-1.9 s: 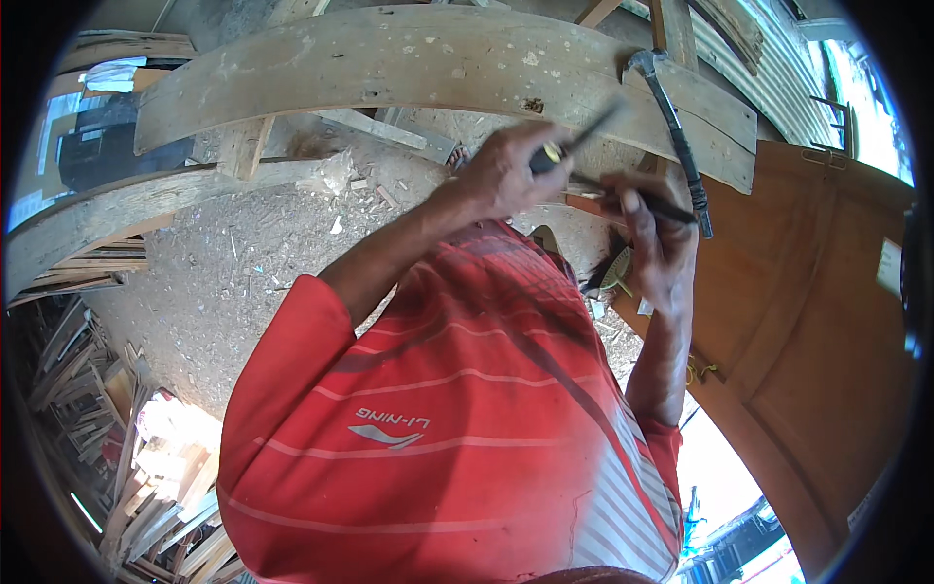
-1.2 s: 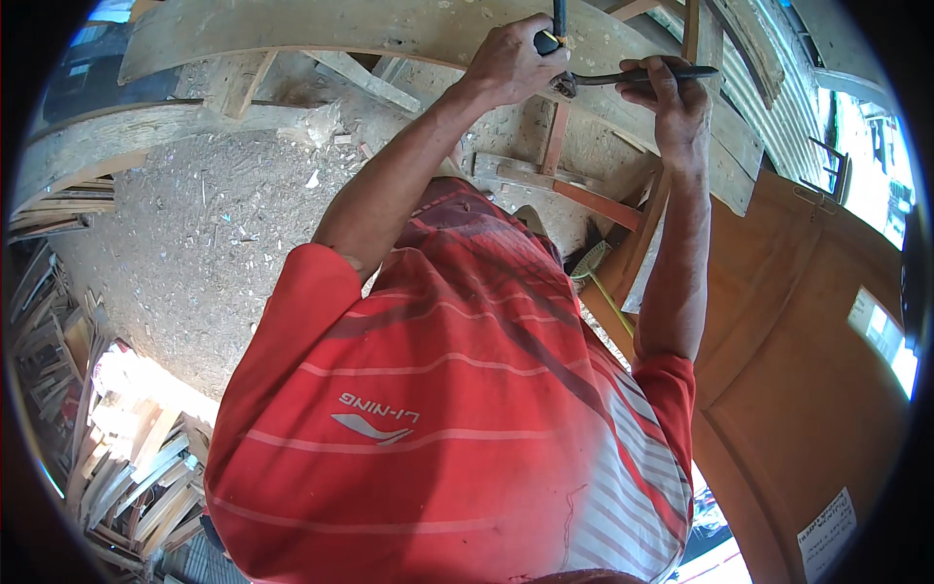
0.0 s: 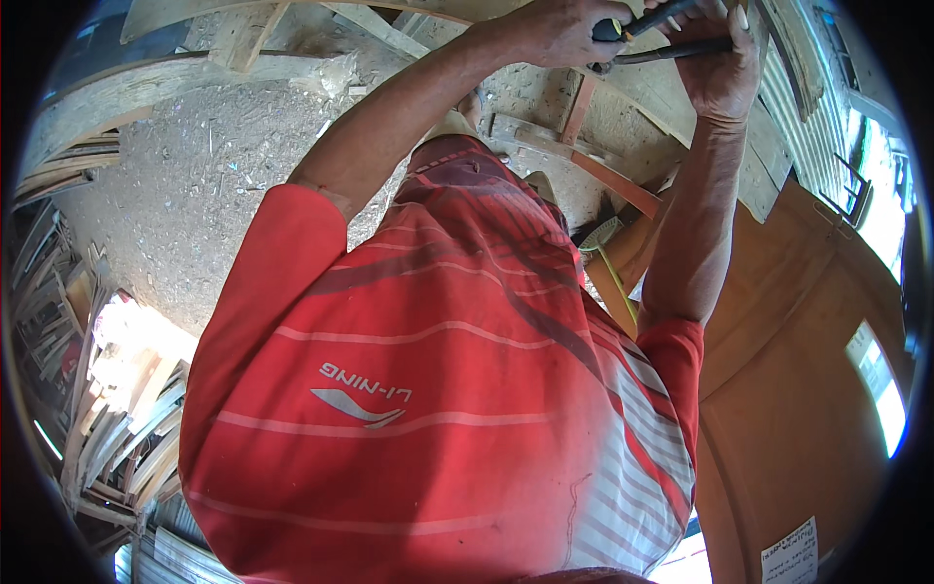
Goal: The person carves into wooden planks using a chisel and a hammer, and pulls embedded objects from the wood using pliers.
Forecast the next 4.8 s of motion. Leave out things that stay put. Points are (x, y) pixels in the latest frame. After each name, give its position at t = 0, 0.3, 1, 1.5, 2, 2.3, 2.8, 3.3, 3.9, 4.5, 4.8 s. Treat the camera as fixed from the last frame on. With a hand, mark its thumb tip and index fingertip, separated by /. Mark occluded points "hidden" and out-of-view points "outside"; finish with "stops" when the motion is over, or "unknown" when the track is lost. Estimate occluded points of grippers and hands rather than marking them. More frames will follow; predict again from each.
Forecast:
long black pincer pliers: (664, 36) (664, 31) (657, 26) (657, 23) (662, 33) (653, 28) (651, 29) outside (695, 141) (639, 237) (662, 185)
chisel with black and yellow handle: (611, 31) (617, 31) (613, 25) (615, 25) (620, 29) (613, 25) (608, 23) (570, 9) (577, 121) (557, 179) (468, 83)
left hand: (622, 45)/(624, 26) (627, 44)/(642, 19) (624, 45)/(626, 17) (626, 48)/(624, 16) (624, 51)/(623, 33) (626, 46)/(620, 33) (620, 48)/(618, 33) (596, 34)/(593, 18) (592, 150)/(592, 138) (562, 216)/(564, 181) (485, 104)/(491, 63)
right hand: (748, 18)/outside (741, 7)/outside outside outside outside/(700, 1) outside outside outside (810, 154)/(769, 131) (699, 279)/(682, 237) (706, 255)/(702, 202)

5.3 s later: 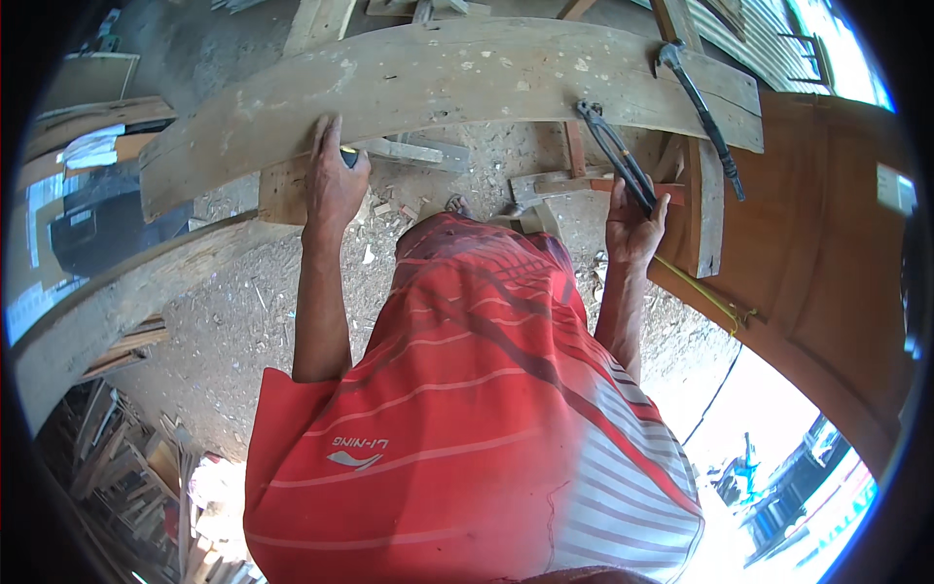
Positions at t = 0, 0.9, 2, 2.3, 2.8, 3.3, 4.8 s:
claw hammer with black grip: (705, 117) (705, 117) (689, 108) (600, 105) (481, 128) (553, 136) (485, 143)
long black pincer pliers: (619, 156) (733, 119) (726, 109) stops
chisel with black and yellow handle: (349, 155) (493, 112) (449, 135) (369, 139) (363, 127) hidden (367, 227)
left hand: (359, 148)/(332, 113) (489, 112)/(495, 67) (448, 139)/(467, 81) (375, 144)/(380, 87) (357, 128)/(365, 79) (425, 165)/(436, 114) (378, 226)/(378, 199)
right hand: (676, 198)/(646, 174) (762, 160)/(753, 143) (691, 139)/(698, 138) (605, 155)/(613, 145) (509, 183)/(519, 164) (556, 170)/(568, 165) (512, 188)/(513, 157)

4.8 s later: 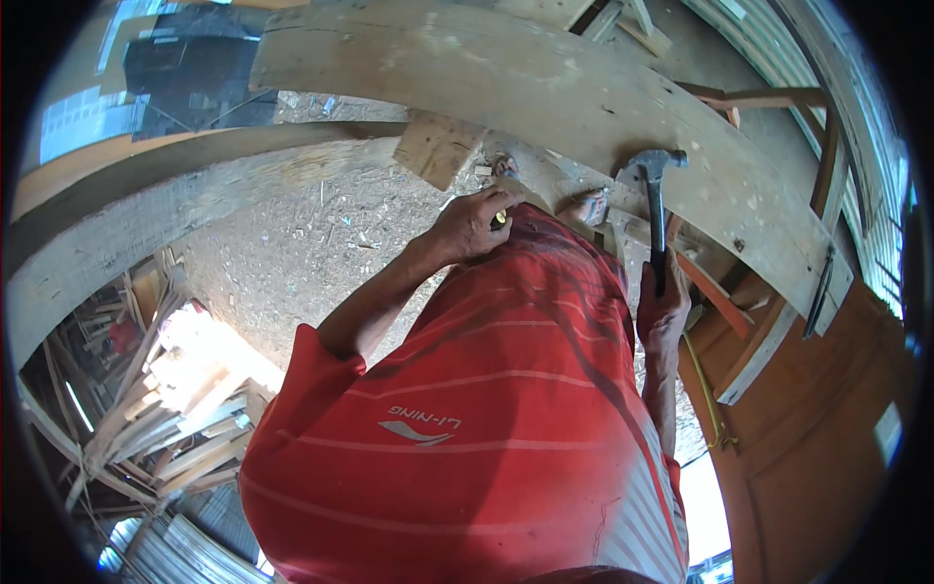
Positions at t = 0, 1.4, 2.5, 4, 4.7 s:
claw hammer with black grip: (657, 229) (452, 76) (718, 251) (769, 300) (739, 267)
chisel with black and yellow handle: (499, 219) (466, 190) (521, 160) (604, 153) (605, 149)
left hand: (510, 223)/(523, 199) (468, 194)/(477, 177) (542, 173)/(549, 150) (627, 157)/(618, 152) (631, 152)/(619, 149)
right hand: (646, 267)/(660, 242) (450, 104)/(447, 73) (709, 290)/(725, 280) (760, 313)/(753, 314) (738, 275)/(731, 284)

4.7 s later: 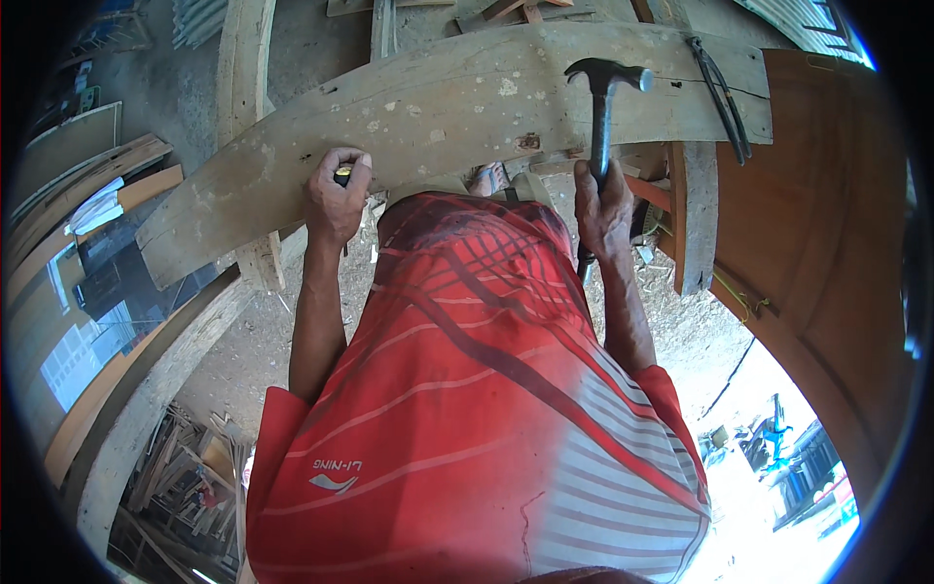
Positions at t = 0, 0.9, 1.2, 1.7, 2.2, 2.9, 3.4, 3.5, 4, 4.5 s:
claw hammer with black grip: (600, 146) (591, 141) (591, 142) (589, 145) (589, 148) (586, 148) (594, 149) (589, 141) (616, 133) (592, 135)

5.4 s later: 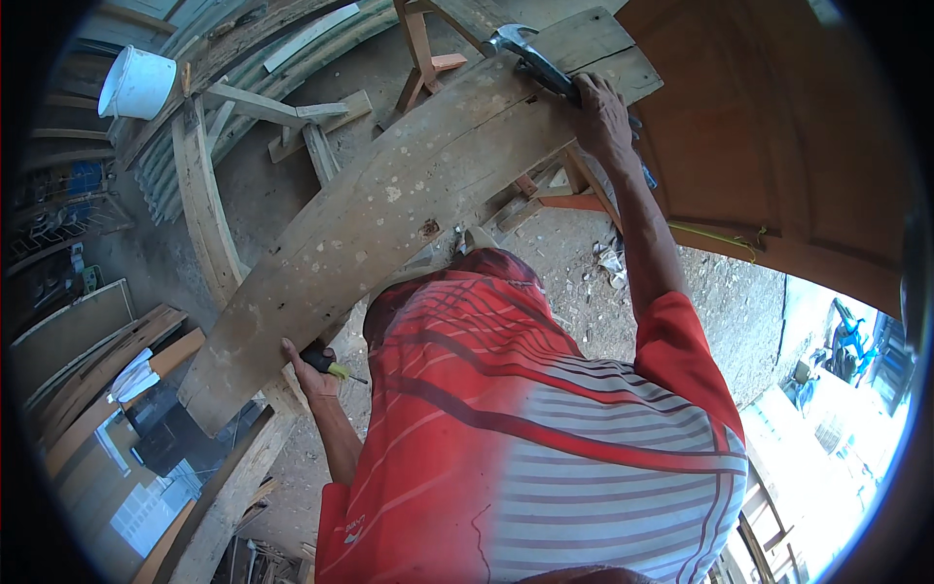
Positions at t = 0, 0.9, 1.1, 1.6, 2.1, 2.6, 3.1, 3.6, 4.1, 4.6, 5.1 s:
claw hammer with black grip: (558, 80) (549, 119) (590, 143) (582, 148) (629, 143) (635, 167) (653, 155) (595, 252) (515, 234) (470, 263) (425, 303)
chisel with black and yellow handle: (333, 366) (333, 371) (334, 373) (393, 354) (505, 229) (500, 286) (550, 254) (354, 349) (414, 330) (387, 366) (217, 358)
left hand: (280, 341)/(295, 329) (284, 336)/(306, 325) (288, 332)/(313, 324) (381, 309)/(400, 306) (452, 190)/(460, 185) (460, 249)/(463, 239) (514, 205)/(520, 199) (296, 350)/(312, 333) (353, 306)/(366, 291) (392, 362)/(397, 354) (199, 342)/(202, 338)
right hand: (563, 100)/(572, 82) (542, 148)/(560, 150) (570, 159)/(582, 165) (578, 175)/(586, 173) (628, 159)/(636, 166) (643, 187)/(645, 182) (649, 177)/(649, 178) (589, 267)/(597, 271) (512, 253)/(528, 254) (475, 271)/(482, 282) (419, 315)/(436, 323)

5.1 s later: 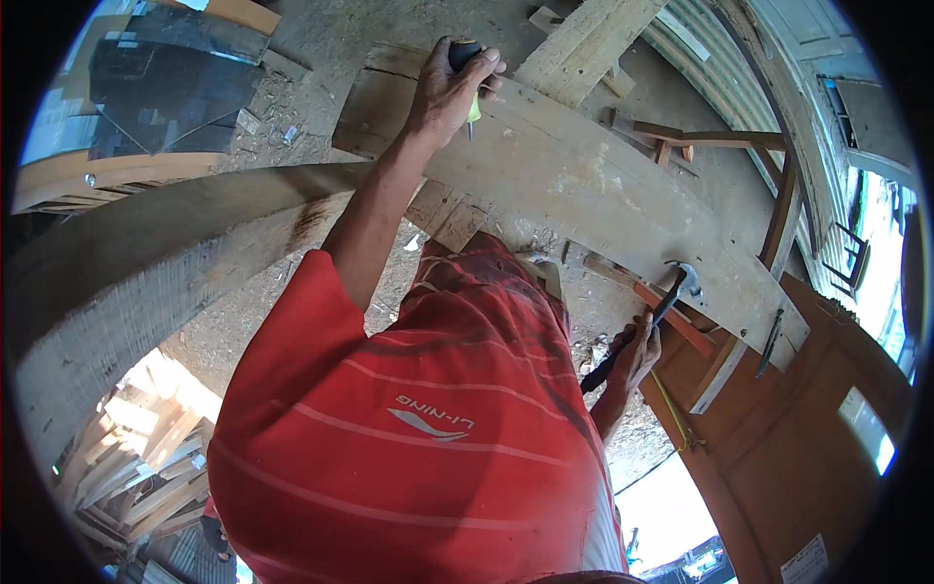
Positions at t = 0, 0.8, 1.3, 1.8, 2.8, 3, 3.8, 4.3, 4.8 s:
claw hammer with black grip: (660, 311) (636, 287) (623, 254) (669, 93) (761, 22) (569, 91) (634, 99) (630, 226) (624, 216)
chisel with black and yellow handle: (468, 88) (525, 66) (510, 53) (524, 43) (544, 45) (542, 46) (535, 51) (498, 73) (473, 71)
left hand: (496, 56)/(485, 54) (530, 34)/(524, 28) (530, 27)/(534, 36) (553, 47)/(552, 57) (569, 73)/(562, 67) (568, 73)/(561, 68) (563, 81)/(560, 70) (491, 41)/(483, 38) (456, 30)/(456, 40)
right hand: (653, 313)/(635, 321) (622, 292)/(611, 305) (610, 262)/(607, 287) (633, 116)/(645, 118) outside/(680, 8) (588, 102)/(608, 107) (618, 124)/(634, 149) (625, 242)/(638, 252) (627, 231)/(636, 222)

